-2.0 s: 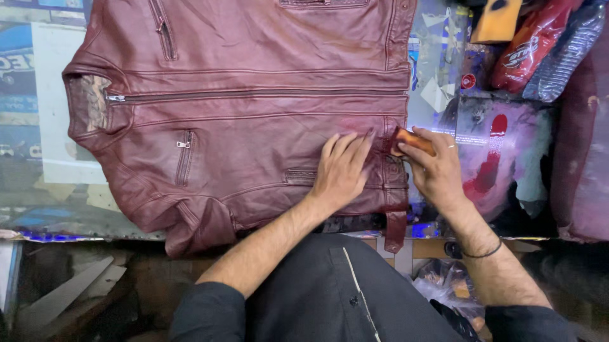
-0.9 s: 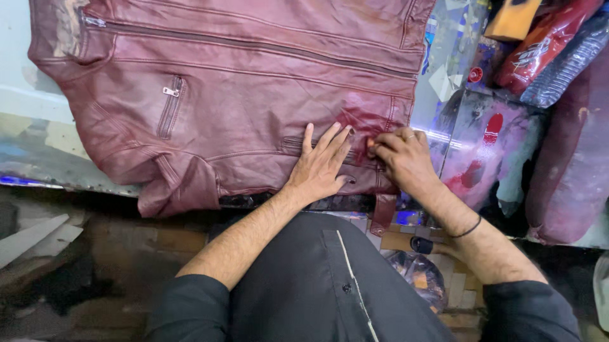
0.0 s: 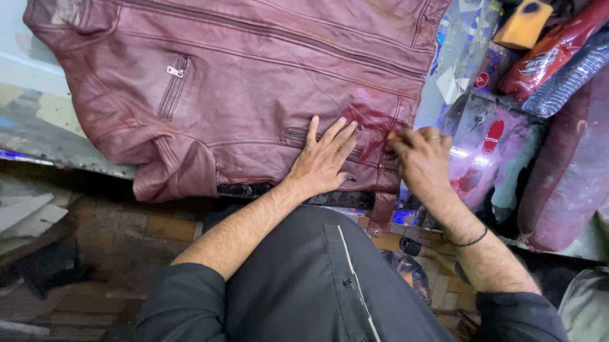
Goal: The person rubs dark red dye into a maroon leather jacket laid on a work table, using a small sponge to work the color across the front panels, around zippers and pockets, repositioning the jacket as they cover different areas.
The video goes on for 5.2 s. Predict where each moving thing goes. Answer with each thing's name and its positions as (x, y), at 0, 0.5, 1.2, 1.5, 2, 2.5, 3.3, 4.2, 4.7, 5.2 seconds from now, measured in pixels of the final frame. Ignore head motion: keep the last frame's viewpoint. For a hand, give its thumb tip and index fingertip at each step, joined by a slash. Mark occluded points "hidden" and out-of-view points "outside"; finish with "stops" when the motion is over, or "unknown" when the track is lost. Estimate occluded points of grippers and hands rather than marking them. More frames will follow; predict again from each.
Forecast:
small orange sponge stained with red dye: (394, 140) (376, 140) (401, 116) (391, 149) (387, 163) (373, 166) (381, 143) (346, 150) (379, 147) (372, 137)
left hand: (347, 178)/(353, 135) (331, 178)/(346, 155) (324, 168)/(333, 150) (305, 163)/(325, 144) (311, 168)/(334, 137) (326, 170)/(353, 135) (323, 151)/(350, 124) (319, 145)/(345, 121) (310, 147)/(336, 112) (310, 146)/(337, 116)
right hand: (397, 156)/(386, 143) (386, 157)/(370, 147) (396, 136)/(389, 125) (384, 166)/(378, 156) (375, 177)/(373, 165) (369, 176)/(371, 167) (387, 155)/(383, 147) (346, 158)/(351, 149) (368, 153)/(368, 146) (371, 146)/(373, 139)

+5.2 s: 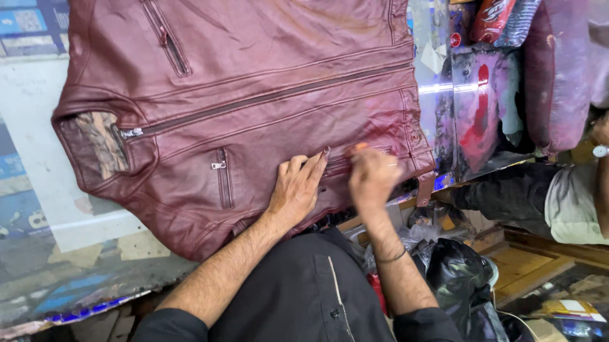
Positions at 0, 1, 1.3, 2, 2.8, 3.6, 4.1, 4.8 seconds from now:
small orange sponge stained with red dye: (360, 149) (329, 176) (315, 181) (375, 136) (356, 73) (430, 121) (417, 123) (417, 146)
left hand: (313, 184)/(325, 151) (306, 205)/(306, 165) (297, 209)/(296, 167) (275, 203)/(270, 163) (247, 177)/(239, 137) (217, 181)/(202, 152) (190, 179)/(168, 155) (180, 205)/(157, 186)
right hand: (362, 157)/(361, 152) (342, 184)/(331, 181) (326, 188)/(322, 181) (372, 145)/(364, 138) (351, 90)/(346, 77) (419, 124)/(428, 115) (409, 128)/(414, 118) (413, 152)/(418, 144)

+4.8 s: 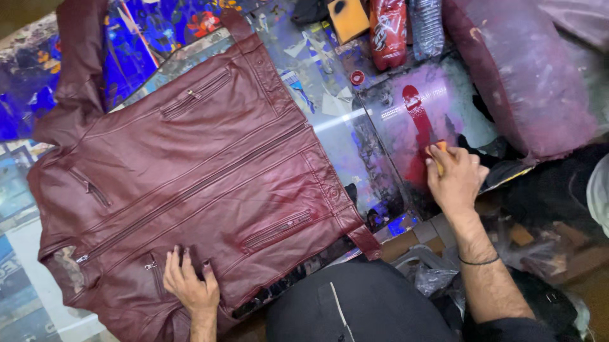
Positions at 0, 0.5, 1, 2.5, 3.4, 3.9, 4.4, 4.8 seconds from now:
small orange sponge stained with red dye: (438, 152) (432, 129) (457, 135) hidden (333, 180) (322, 193) (316, 198) (314, 201)
left hand: (207, 261)/(187, 248) (211, 266)/(190, 254) (215, 263)/(194, 251) (218, 213)/(193, 201) (218, 223)/(194, 209) (212, 221)/(190, 206) (209, 221)/(187, 205) (207, 220)/(185, 206)
right hand: (434, 160)/(437, 150) (428, 138)/(428, 129) (448, 145)/(447, 135) outside (340, 189)/(343, 162) (319, 206)/(323, 175) (313, 210)/(319, 179) (311, 213)/(320, 185)

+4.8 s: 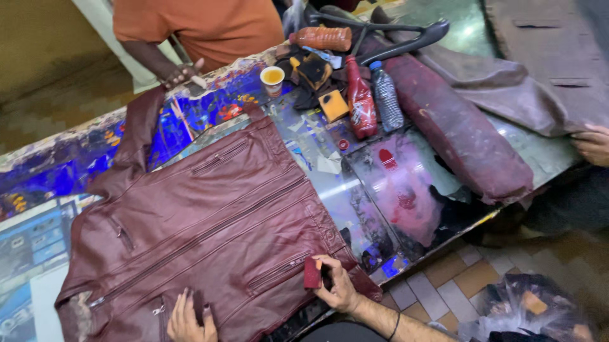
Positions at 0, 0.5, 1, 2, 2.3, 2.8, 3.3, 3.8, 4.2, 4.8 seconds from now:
maroon leather jacket: (195, 242) (195, 242) (195, 242) (227, 240) (263, 243) (279, 246) (267, 246) (263, 234) (257, 234) (258, 233)
small orange sponge stained with red dye: (313, 273) (314, 274) (330, 267) (392, 254) (414, 270) (389, 272) (383, 281) (372, 264) (344, 251) (342, 247)
left hand: (207, 296)/(187, 280) (210, 293)/(189, 276) (222, 300)/(204, 284) (299, 187)/(289, 165) (308, 199)/(305, 185) (314, 203)/(313, 196) (313, 198)/(314, 182) (308, 213)/(305, 202) (307, 204)/(303, 198) (310, 213)/(305, 206)
right hand: (310, 286)/(318, 256) (312, 287)/(320, 260) (330, 282)/(337, 249) (400, 257)/(409, 233) (422, 273)/(429, 253) (386, 290)/(392, 274) (398, 277)/(404, 259) (385, 262)/(393, 240) (349, 259)/(346, 248) (350, 249)/(346, 244)

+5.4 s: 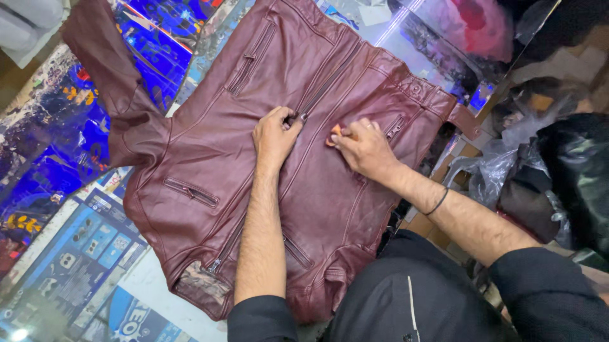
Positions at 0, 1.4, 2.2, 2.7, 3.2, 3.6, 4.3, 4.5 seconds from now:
small orange sponge stained with red dye: (335, 135) (335, 125) (349, 103) (349, 95) (356, 89) (361, 77) (361, 73) (326, 133)
left hand: (302, 118)/(294, 114) (314, 111)/(307, 106) (320, 106)/(312, 102) (321, 104)/(313, 98) (322, 103)/(315, 98) (320, 103)/(313, 98) (316, 104)/(309, 100) (314, 105)/(308, 101)
right hand: (343, 139)/(338, 133) (339, 118)/(333, 111) (354, 102)/(345, 96) (351, 96)/(347, 88) (355, 103)/(348, 97) (360, 87)/(350, 85) (355, 97)/(342, 92) (342, 126)/(325, 128)

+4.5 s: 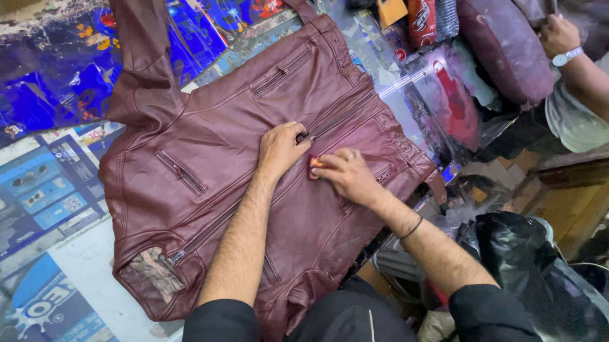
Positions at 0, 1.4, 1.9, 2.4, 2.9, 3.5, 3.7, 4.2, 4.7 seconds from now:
small orange sponge stained with red dye: (315, 166) (350, 189) (334, 208) (321, 193) (343, 158) (315, 161) (307, 166) (289, 178) (291, 190)
left hand: (311, 137)/(307, 132) (305, 143)/(299, 137) stops
right hand: (331, 164)/(315, 161) (349, 209)/(339, 204) (344, 217)/(336, 213) (334, 197)/(331, 190) (339, 171)/(337, 166) (315, 176)/(311, 168) (306, 180)/(302, 174) (299, 183)/(294, 176) (299, 194)/(292, 189)

